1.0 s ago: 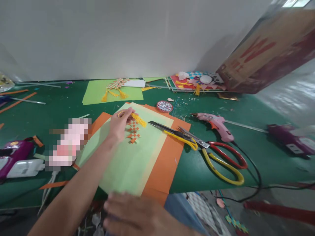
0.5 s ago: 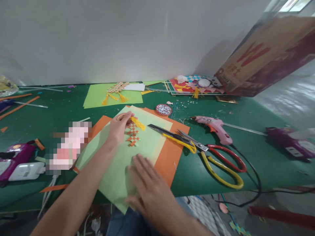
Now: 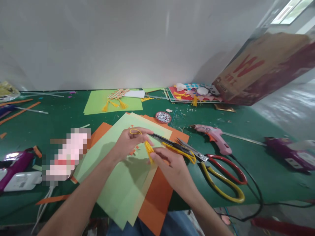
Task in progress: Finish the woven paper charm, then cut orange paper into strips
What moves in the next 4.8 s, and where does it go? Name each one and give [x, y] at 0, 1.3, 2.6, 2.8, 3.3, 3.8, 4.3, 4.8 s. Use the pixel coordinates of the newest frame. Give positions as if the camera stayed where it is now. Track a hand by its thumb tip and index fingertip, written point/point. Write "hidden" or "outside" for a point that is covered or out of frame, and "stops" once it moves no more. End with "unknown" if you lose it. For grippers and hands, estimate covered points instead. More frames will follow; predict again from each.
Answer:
yellow tassel: [149, 151] [157, 167] stops
orange and green woven paper charm: [134, 149] [133, 138] [130, 139] stops
pink hot glue gun: [214, 136] [218, 134] [194, 129] [174, 135] [160, 140] [159, 141] stops
left hand: [150, 135]/[154, 134] [134, 152]/[136, 153] [134, 148]/[134, 150] stops
right hand: [151, 150]/[147, 154] [227, 142]/[222, 146] [193, 141]/[201, 136] [175, 148]/[183, 142] [163, 151]/[170, 151] [164, 152]/[169, 151] [164, 153]/[167, 150] [162, 153]/[168, 153]

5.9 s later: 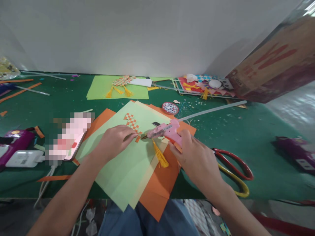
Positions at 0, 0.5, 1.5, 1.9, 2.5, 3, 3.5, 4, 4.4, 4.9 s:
yellow tassel: [160, 155] [160, 155] [160, 155] [158, 150] [162, 157] [151, 150] [148, 151] [148, 154] stops
pink hot glue gun: [169, 130] [171, 130] [231, 128] [234, 132] stops
right hand: [174, 143]/[177, 142] [168, 143]/[180, 144] [224, 132]/[240, 137] [154, 148]/[157, 150] [163, 152]/[161, 161] [152, 144]/[149, 152] [151, 148]/[147, 154] [150, 152]/[147, 157] stops

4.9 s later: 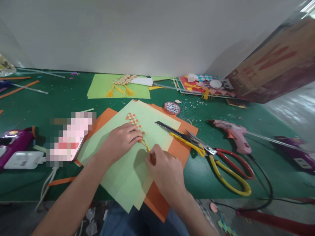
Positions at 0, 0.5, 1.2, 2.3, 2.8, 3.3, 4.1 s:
yellow tassel: [151, 156] [152, 156] [152, 157] [152, 155] [152, 154] [152, 154] [153, 163]
right hand: [154, 154]/[153, 157] [155, 154]/[153, 157] [155, 155]/[153, 158] [155, 156]/[153, 156] [155, 155]/[153, 156] [155, 155]/[152, 156] [245, 142]/[246, 147]

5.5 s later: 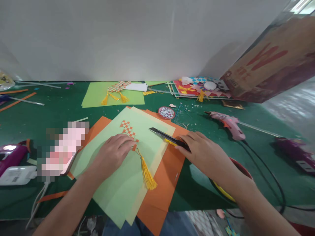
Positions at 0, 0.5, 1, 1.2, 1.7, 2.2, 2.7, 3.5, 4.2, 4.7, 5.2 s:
yellow tassel: [147, 174] [147, 174] [147, 174] [147, 174] [147, 174] [147, 174] [147, 174] [150, 186] [148, 207] [145, 210] [145, 210]
orange and green woven paper charm: [129, 132] [127, 131] [129, 135] [127, 134] [129, 136] [133, 140] [134, 141] [137, 129] [134, 145] [135, 153] [138, 156]
yellow and black utility knife: [172, 140] [167, 131] [158, 124] [160, 127] [160, 127] [160, 127] [160, 127] [160, 127] [160, 127] [160, 127] [160, 121]
round red dish of googly eyes: [166, 113] [166, 113] [166, 113] [166, 113] [165, 112] [160, 115] [159, 146] [162, 145] stops
left hand: [131, 147]/[136, 143] [133, 149]/[138, 141] [128, 142]/[130, 127] [123, 139]/[123, 125] [126, 140]/[124, 126] [134, 144]/[130, 125] [138, 141]/[136, 117] [136, 115]/[138, 86] [134, 130]/[133, 114] [134, 141]/[135, 130] unknown
right hand: [177, 145]/[179, 144] [170, 134]/[173, 136] [154, 127]/[159, 128] [136, 148]/[138, 145] [167, 120]/[159, 107] [160, 123]/[153, 106] [165, 152]/[150, 137] [139, 165]/[139, 182] [150, 224]/outside [173, 165]/[167, 170] [166, 124]/[162, 121]

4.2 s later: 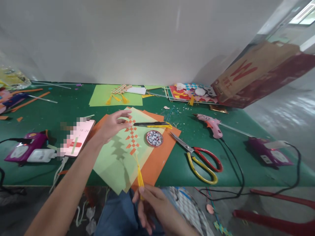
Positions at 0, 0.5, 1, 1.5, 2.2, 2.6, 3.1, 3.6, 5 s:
orange and green woven paper charm: [132, 136] [133, 145] [135, 147] [137, 150] stops
yellow and black utility knife: [155, 125] [155, 125] [154, 120] [159, 119] stops
round red dish of googly eyes: [154, 138] [154, 138] [154, 138] [154, 138] [137, 123] [136, 124] [136, 124] [138, 123] [117, 152]
left hand: [132, 124]/[132, 112] [132, 133]/[134, 125] unknown
right hand: [139, 182]/[133, 201] [159, 149]/[155, 154] [159, 122]/[156, 119] [152, 145]/[146, 128] [139, 119]/[135, 121] [137, 123]/[137, 126] [135, 123]/[137, 126] [144, 119]/[142, 121] [130, 140]/[130, 143]

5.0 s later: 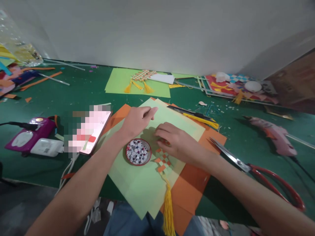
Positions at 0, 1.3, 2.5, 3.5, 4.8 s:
left hand: [157, 108]/[151, 122] [151, 105]/[141, 118] [178, 127]/[179, 129] [175, 128]/[175, 132] [177, 127]/[176, 132]
right hand: [158, 139]/[156, 142] [146, 144]/[144, 147] [183, 125]/[183, 130] [182, 130]/[180, 131] [181, 126]/[177, 131]

